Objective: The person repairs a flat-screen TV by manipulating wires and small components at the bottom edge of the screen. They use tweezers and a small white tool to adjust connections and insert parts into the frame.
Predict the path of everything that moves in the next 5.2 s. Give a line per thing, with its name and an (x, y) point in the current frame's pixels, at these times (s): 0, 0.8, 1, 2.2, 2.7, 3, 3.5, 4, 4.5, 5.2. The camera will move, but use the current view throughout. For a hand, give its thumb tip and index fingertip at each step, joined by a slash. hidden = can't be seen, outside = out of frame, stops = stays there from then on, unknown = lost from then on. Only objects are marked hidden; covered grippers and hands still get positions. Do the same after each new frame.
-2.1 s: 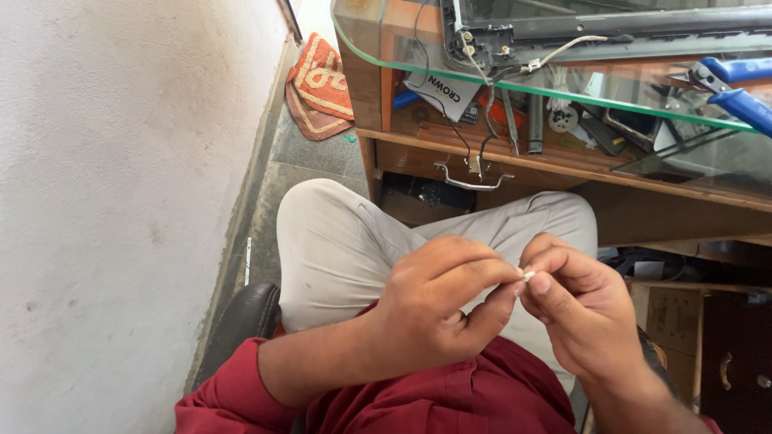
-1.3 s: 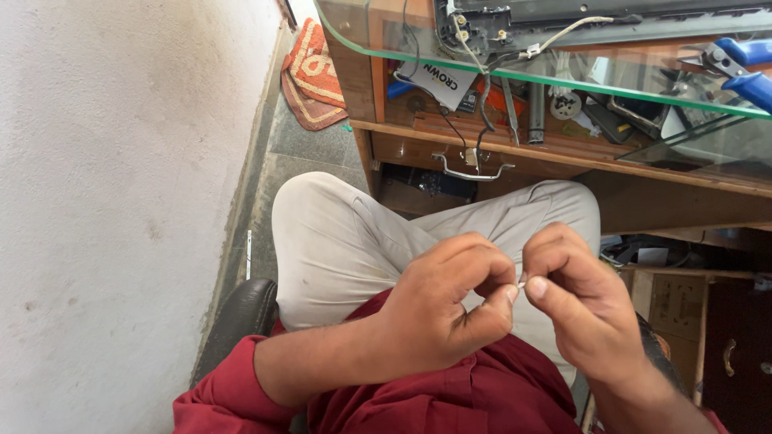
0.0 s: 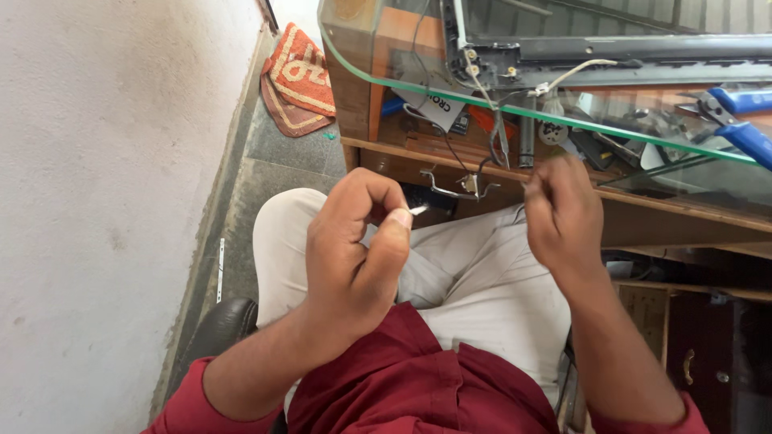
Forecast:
small white piece: (417, 210) (414, 183) (415, 176) (466, 219) (464, 230) (454, 220) (429, 175) hidden hidden (466, 221)
left hand: (400, 215)/(400, 216) (406, 187)/(401, 185) (406, 178)/(402, 177) (455, 223)/(454, 214) (457, 229)/(454, 221) (448, 219)/(447, 210) (421, 182)/(420, 180) (417, 204)/(413, 200) (417, 194)/(415, 191) (457, 223)/(456, 220)
right hand: (531, 183)/(535, 184) (494, 115)/(502, 109) (502, 114)/(512, 110) (472, 228)/(466, 225) (473, 235)/(471, 231) (482, 226)/(480, 227) (524, 187)/(520, 184) (494, 124)/(499, 113) (489, 123)/(474, 90) (545, 175)/(539, 182)

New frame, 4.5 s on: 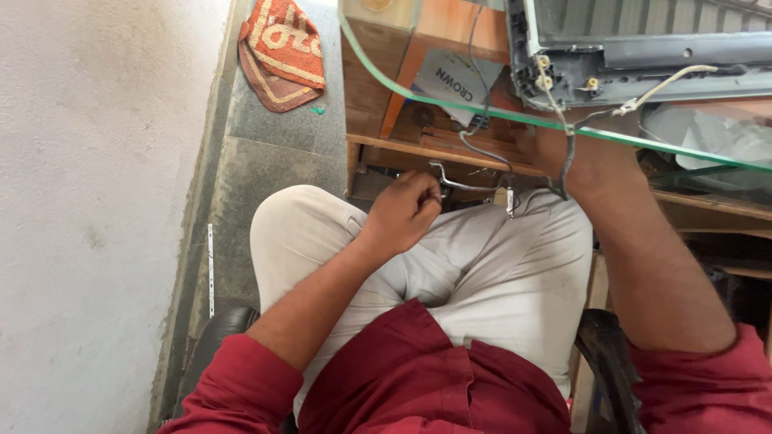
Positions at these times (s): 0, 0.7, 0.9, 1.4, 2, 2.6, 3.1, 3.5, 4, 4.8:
small white piece: hidden (497, 234) (514, 251) (521, 263) (518, 251) (516, 253) (514, 256) (501, 265) (518, 259) (640, 63)
left hand: (437, 199)/(434, 195) (487, 236)/(486, 232) (505, 256)/(503, 255) (517, 272)/(517, 268) (522, 279)/(530, 260) (514, 271)/(514, 264) (509, 276)/(521, 264) (498, 280)/(502, 269) (527, 280)/(531, 265) (605, 112)/(613, 82)
right hand: (523, 123)/(509, 87) (586, 184)/(578, 191) (566, 216)/(554, 222) (532, 258)/(514, 263) (526, 252)/(508, 248) (543, 257)/(534, 231) (524, 266)/(512, 245) (504, 271)/(496, 263) (524, 257)/(511, 266) (665, 194)/(713, 166)

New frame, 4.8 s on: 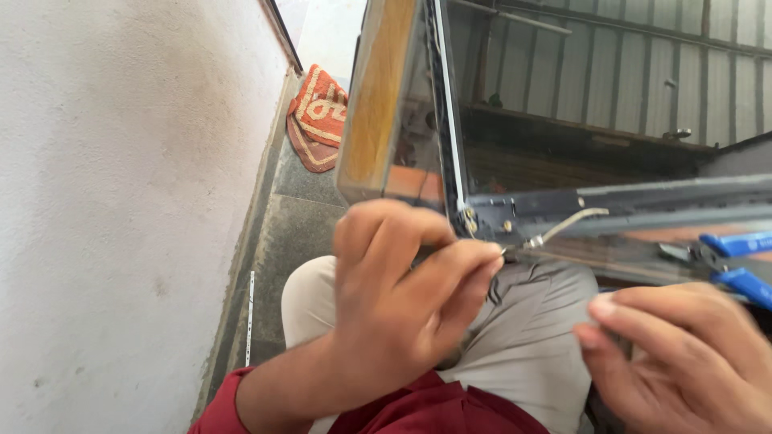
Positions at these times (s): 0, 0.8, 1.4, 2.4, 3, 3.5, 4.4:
small white piece: (502, 252) (506, 185) (509, 200) (507, 210) (510, 207) (509, 205) hidden
left hand: (486, 279)/(480, 267) (501, 199)/(498, 177) (503, 187)/(497, 162) (512, 197)/(501, 191) (499, 196)/(500, 184) (503, 189)/(502, 185) (505, 191)/(505, 185)
right hand: (573, 319)/(598, 304) (568, 293)/(566, 275) (527, 230)/(532, 215) (530, 237)/(529, 212) (542, 205)/(526, 208) (543, 203)/(523, 204) (554, 202)/(532, 205)

